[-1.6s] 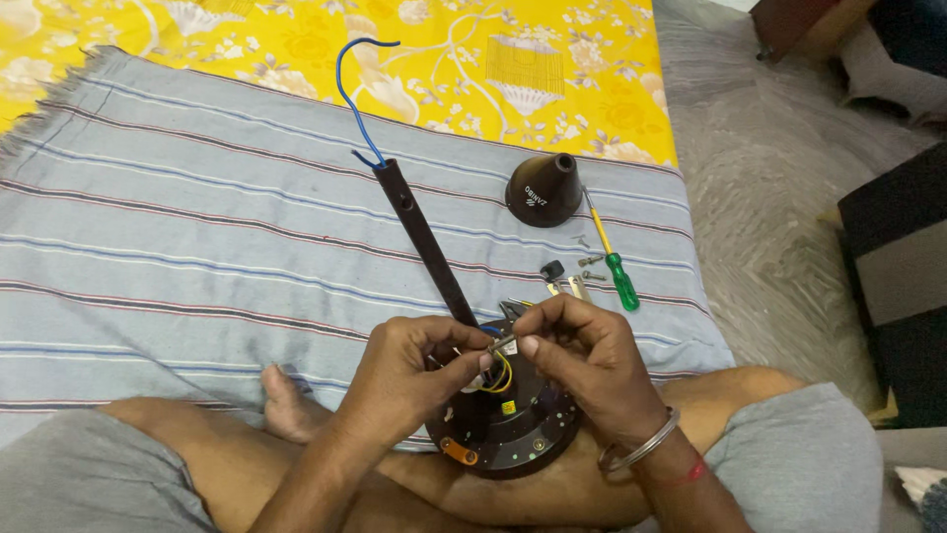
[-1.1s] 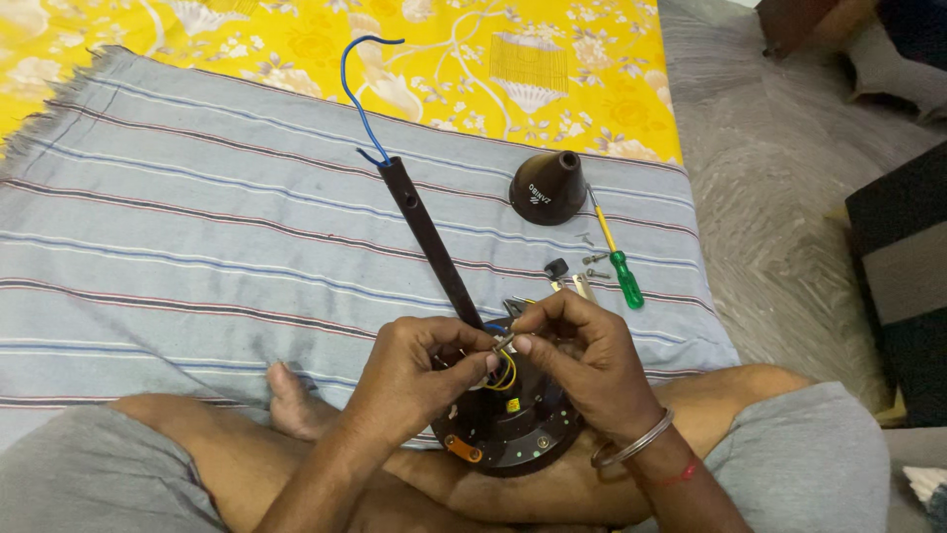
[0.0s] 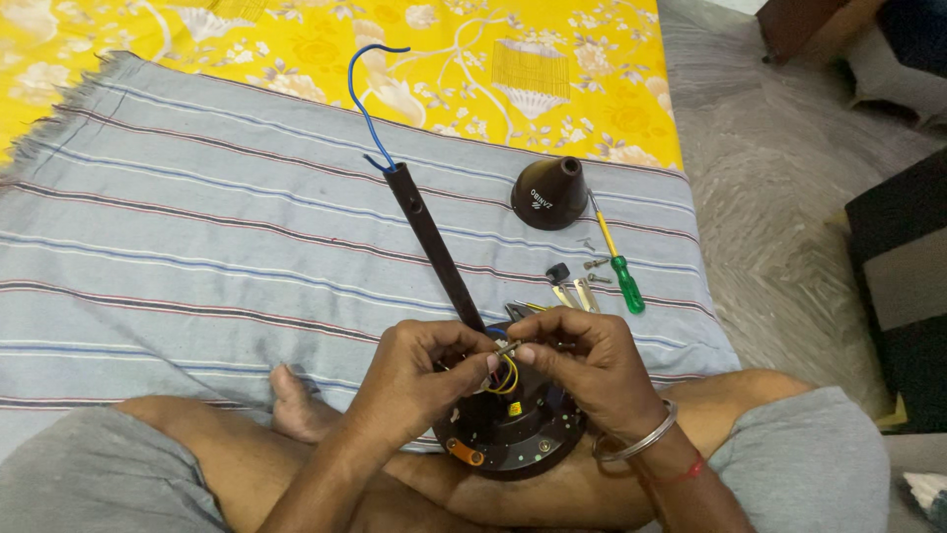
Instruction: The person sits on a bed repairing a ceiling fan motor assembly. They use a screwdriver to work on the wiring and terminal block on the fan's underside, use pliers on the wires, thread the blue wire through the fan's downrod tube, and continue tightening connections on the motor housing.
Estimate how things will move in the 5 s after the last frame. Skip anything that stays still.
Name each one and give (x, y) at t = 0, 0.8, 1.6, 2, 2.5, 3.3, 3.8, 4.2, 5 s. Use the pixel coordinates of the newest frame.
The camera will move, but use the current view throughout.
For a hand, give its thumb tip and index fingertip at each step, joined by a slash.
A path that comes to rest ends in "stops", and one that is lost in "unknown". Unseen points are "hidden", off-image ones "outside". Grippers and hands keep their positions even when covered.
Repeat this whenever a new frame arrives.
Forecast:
right hand: (522, 353)/(513, 335) (516, 342)/(524, 357) (513, 343)/(518, 350) (510, 339)/(530, 355) (513, 335)/(532, 354) (519, 338)/(522, 353) (522, 343)/(522, 356) stops

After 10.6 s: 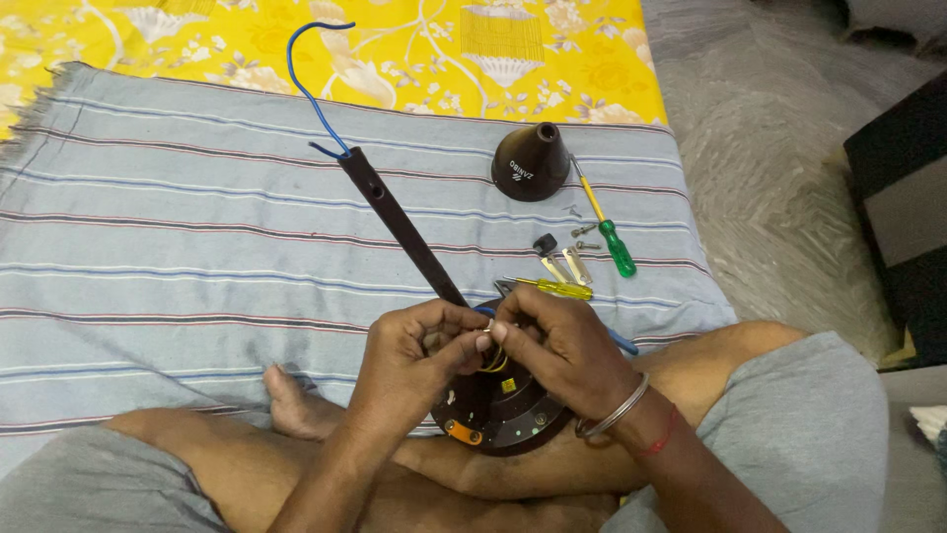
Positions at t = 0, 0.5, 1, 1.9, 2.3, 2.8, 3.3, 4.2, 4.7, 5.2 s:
dark downrod tube with blue wire: (405, 228) (405, 228) (405, 228) (405, 228) (405, 228) (405, 228) (410, 233) (302, 219) (311, 217) (316, 219)
small metal bolt: (488, 330) (488, 330) (489, 332) (510, 303) hidden hidden hidden hidden hidden hidden
left hand: (485, 336)/(490, 330) (487, 338)/(492, 331) (485, 337)/(491, 331) (478, 327)/(484, 313) (460, 319)/(468, 316) (443, 302)/(448, 306) (444, 307)/(449, 296) (401, 277)/(415, 252) (399, 276)/(421, 245) (416, 287)/(438, 252)
right hand: (496, 327)/(510, 335) (497, 326)/(513, 339) (494, 331)/(508, 340) (532, 303)/(531, 311) (588, 251)/(591, 246) (563, 244)/(565, 238) (462, 337)/(465, 308) (489, 299)/(495, 243) (494, 311)/(519, 231) (495, 316)/(496, 264)

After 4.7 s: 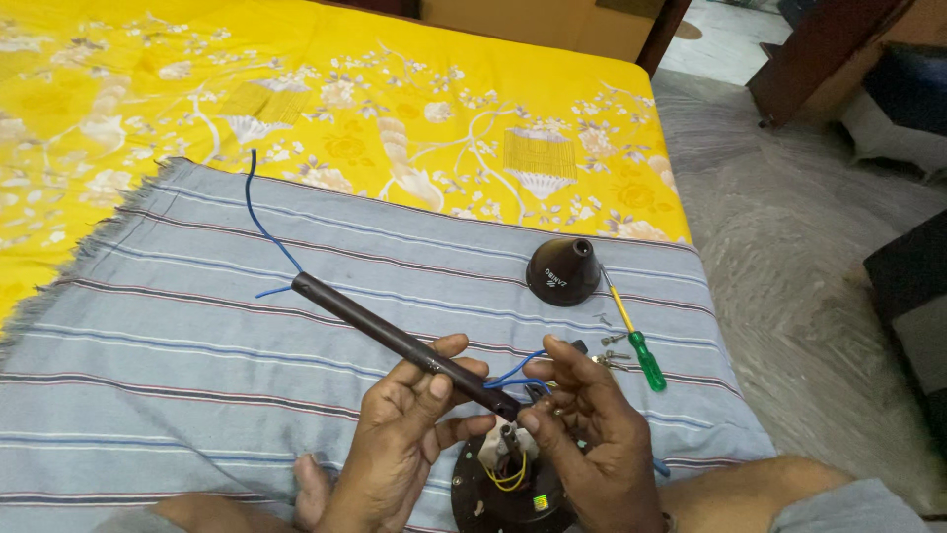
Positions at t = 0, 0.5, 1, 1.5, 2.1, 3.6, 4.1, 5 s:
dark downrod tube with blue wire: (407, 346) (414, 353) (426, 366) (433, 368) (485, 354) (457, 398) (450, 387) (515, 302)
left hand: (440, 376)/(461, 344) (456, 388)/(477, 353) (437, 377)/(454, 341) (444, 382)/(457, 336) (362, 350)/(396, 317) (484, 418)/(483, 391) (477, 403)/(484, 382) (437, 382)/(440, 369)
right hand: (528, 419)/(556, 340) (529, 425)/(533, 371) (548, 414)/(532, 383) (558, 413)/(549, 380) (629, 378)/(614, 356) (537, 437)/(554, 364) (569, 405)/(575, 348) (574, 312)/(578, 297)

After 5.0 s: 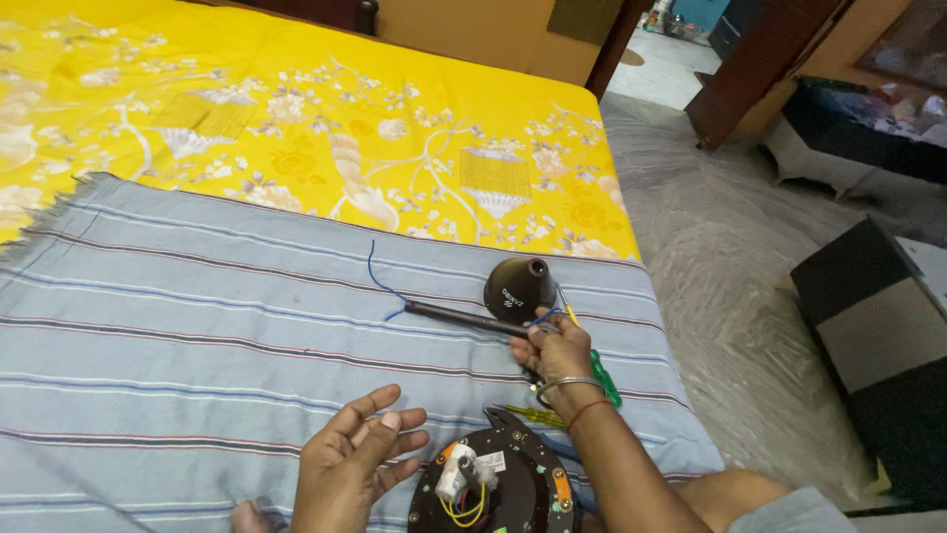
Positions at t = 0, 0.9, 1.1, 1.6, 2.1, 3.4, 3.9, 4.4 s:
round black fan motor: (491, 496) (491, 496) (498, 529) stops
yellow tester screwdriver: (534, 416) (534, 416) (534, 416) (534, 416) (534, 416) (475, 422) (526, 417) (539, 509)
left hand: (392, 410)/(396, 396) (431, 434)/(441, 431) (441, 455)/(443, 448) (446, 469)/(453, 453) (449, 466)/(457, 447) (454, 477)/(456, 450) (460, 477)/(466, 438) (452, 485)/(464, 451)
right hand: (532, 330)/(536, 314) (536, 458)/(523, 434) (518, 487)/(510, 454) (486, 493)/(482, 477) (561, 412)/(545, 400) (473, 441)/(467, 437) (531, 446)/(526, 407) (538, 522)/(540, 490)

